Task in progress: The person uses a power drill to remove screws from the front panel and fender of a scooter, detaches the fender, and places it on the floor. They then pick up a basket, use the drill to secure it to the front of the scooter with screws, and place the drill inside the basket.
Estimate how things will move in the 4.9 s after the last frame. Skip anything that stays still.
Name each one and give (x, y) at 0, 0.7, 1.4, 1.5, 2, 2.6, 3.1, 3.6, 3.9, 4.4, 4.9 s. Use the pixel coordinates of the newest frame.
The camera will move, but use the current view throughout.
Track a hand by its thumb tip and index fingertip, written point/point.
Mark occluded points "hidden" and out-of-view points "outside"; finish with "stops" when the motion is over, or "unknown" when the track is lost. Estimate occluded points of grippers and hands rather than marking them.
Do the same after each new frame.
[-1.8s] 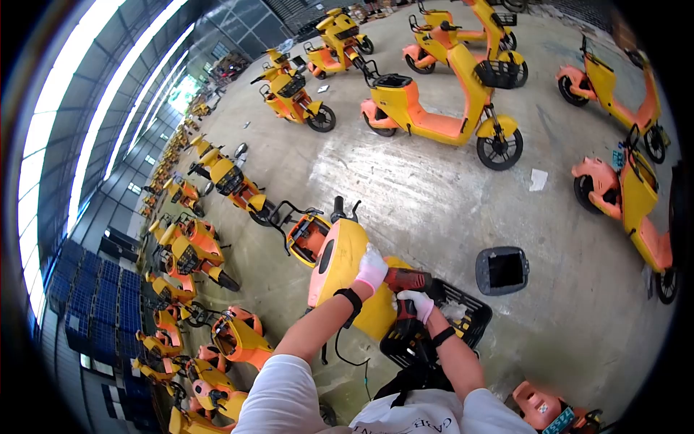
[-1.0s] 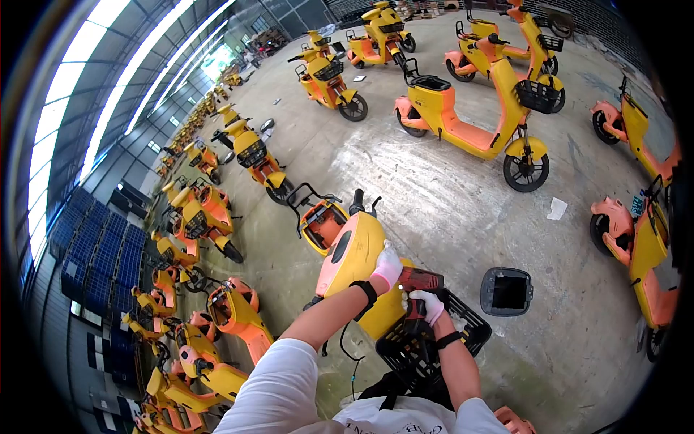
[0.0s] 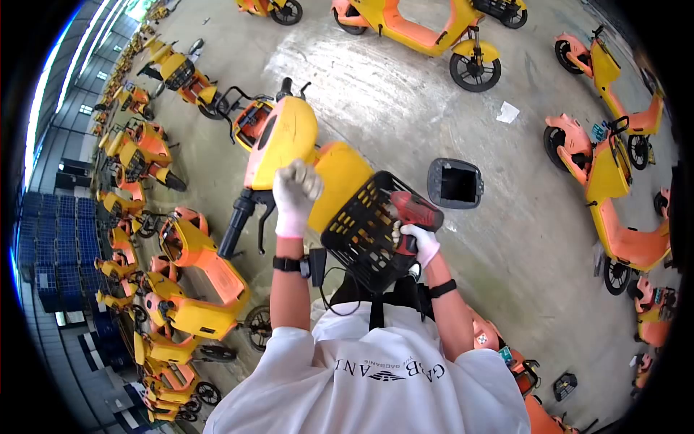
red and black cordless drill: (414, 218) (383, 234) (378, 232) (377, 232) (379, 232) (380, 234) (383, 235) (383, 234) (383, 234) (390, 242) (383, 241)
left hand: (292, 162)/(297, 175) (370, 210)/(373, 221) (366, 207)/(368, 217) (365, 206)/(369, 217) (352, 203)/(360, 213) (352, 199)/(354, 208) (358, 199)/(360, 203) (357, 199)/(362, 202) (359, 200)/(359, 205) (356, 207)/(361, 209) (357, 222)/(354, 228)
right hand: (404, 226)/(401, 218) (377, 233)/(372, 232) (374, 232)/(369, 227) (371, 231)/(365, 227) (369, 231)/(366, 228) (371, 234)/(369, 234) (375, 235)/(372, 233) (373, 235)/(371, 235) (374, 235)/(371, 235) (383, 247)/(380, 243) (366, 257)/(368, 242)

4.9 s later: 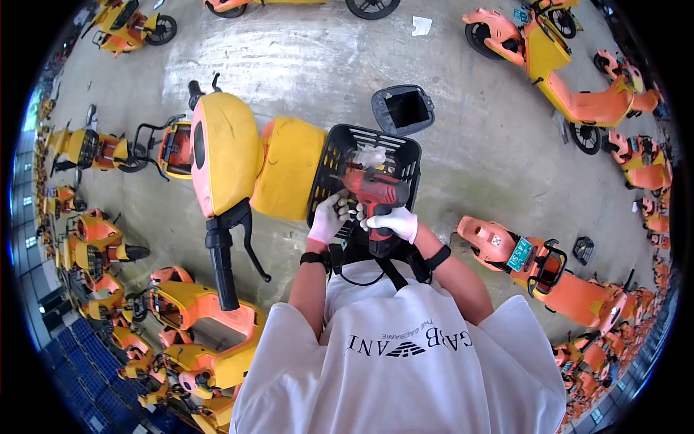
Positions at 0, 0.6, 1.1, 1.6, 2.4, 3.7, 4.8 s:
red and black cordless drill: (377, 197) (363, 203) stops
left hand: (335, 191)/(335, 199) (332, 186)/(338, 202) (337, 176)/(346, 182) (336, 177)/(346, 183) (335, 178)/(351, 182) (337, 175)/(347, 174) (333, 177)/(346, 176)
right hand: (370, 222)/(363, 206) (355, 215)/(353, 208) (360, 207)/(357, 201) (355, 209)/(353, 203) (355, 207)/(348, 206) (355, 199)/(348, 200) (352, 208)/(348, 206)

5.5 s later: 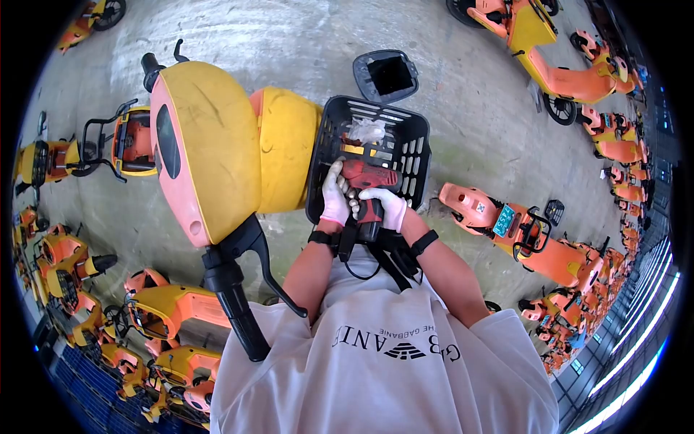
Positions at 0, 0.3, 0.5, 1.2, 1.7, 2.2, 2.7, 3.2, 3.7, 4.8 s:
left hand: (338, 160)/(347, 156) (336, 160)/(346, 156) (336, 161)/(352, 160) (335, 161)/(345, 157) (337, 161)/(347, 158) (342, 160)/(343, 183) (348, 155)/(352, 170) (349, 155)/(358, 167) (346, 159)/(355, 176) (324, 174)/(335, 183)

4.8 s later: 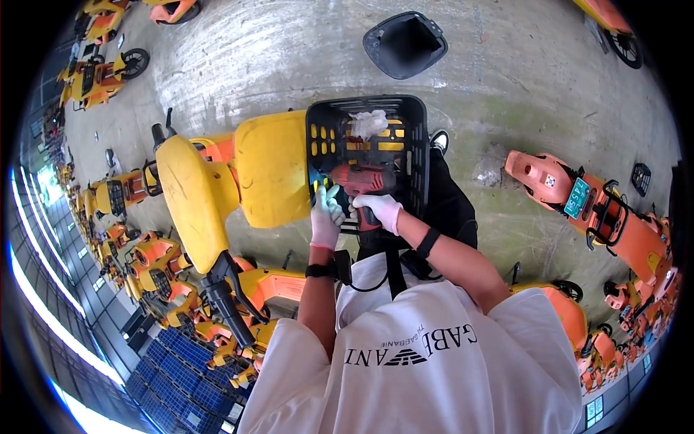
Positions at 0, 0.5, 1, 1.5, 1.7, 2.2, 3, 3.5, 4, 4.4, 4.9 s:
red and black cordless drill: (364, 188) (365, 186) (365, 188) (364, 185) (363, 186) (362, 188) (367, 183) (365, 185) (372, 190) (392, 190) (378, 178)
left hand: (321, 185)/(339, 189) (334, 172)/(344, 192) (332, 175)/(344, 195) (331, 174)/(347, 192) (330, 175)/(346, 196) (327, 183)/(327, 175) (350, 184)/(321, 166) (312, 168)/(325, 163) (316, 166)/(323, 163) (319, 161)/(321, 162) (315, 225)/(326, 226)
right hand: (354, 200)/(351, 198) (356, 193)/(350, 196) (355, 200)/(352, 199) (355, 196)/(352, 199) (354, 196)/(350, 198) (352, 200)/(350, 203) (357, 197)/(355, 197) (360, 193)/(356, 192) (364, 199)/(361, 195) (380, 197)/(378, 194) (368, 181)/(364, 180)

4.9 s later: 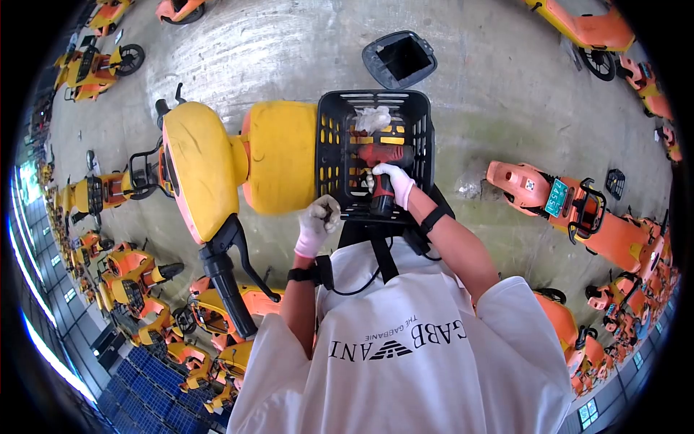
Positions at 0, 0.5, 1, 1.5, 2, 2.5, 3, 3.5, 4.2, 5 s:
left hand: (324, 206)/(334, 208) (337, 193)/(336, 209) (332, 191)/(336, 206) (333, 191)/(335, 207) (333, 191)/(335, 207) (334, 188)/(338, 203) (333, 186)/(339, 201) (339, 182)/(343, 193) (342, 145)/(341, 147) (345, 144)/(354, 148)

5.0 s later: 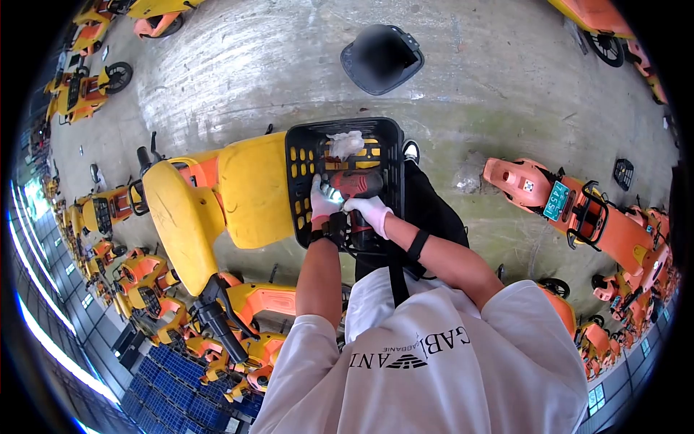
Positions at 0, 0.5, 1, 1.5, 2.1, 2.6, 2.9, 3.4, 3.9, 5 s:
left hand: (320, 173)/(329, 176) (312, 197)/(321, 205) (291, 243)/(299, 244) (303, 240)/(306, 245) (305, 240)/(310, 244) (309, 238)/(313, 237) (310, 216)/(317, 212) (317, 200)/(331, 203) (320, 196)/(330, 203) (325, 185)/(332, 202)

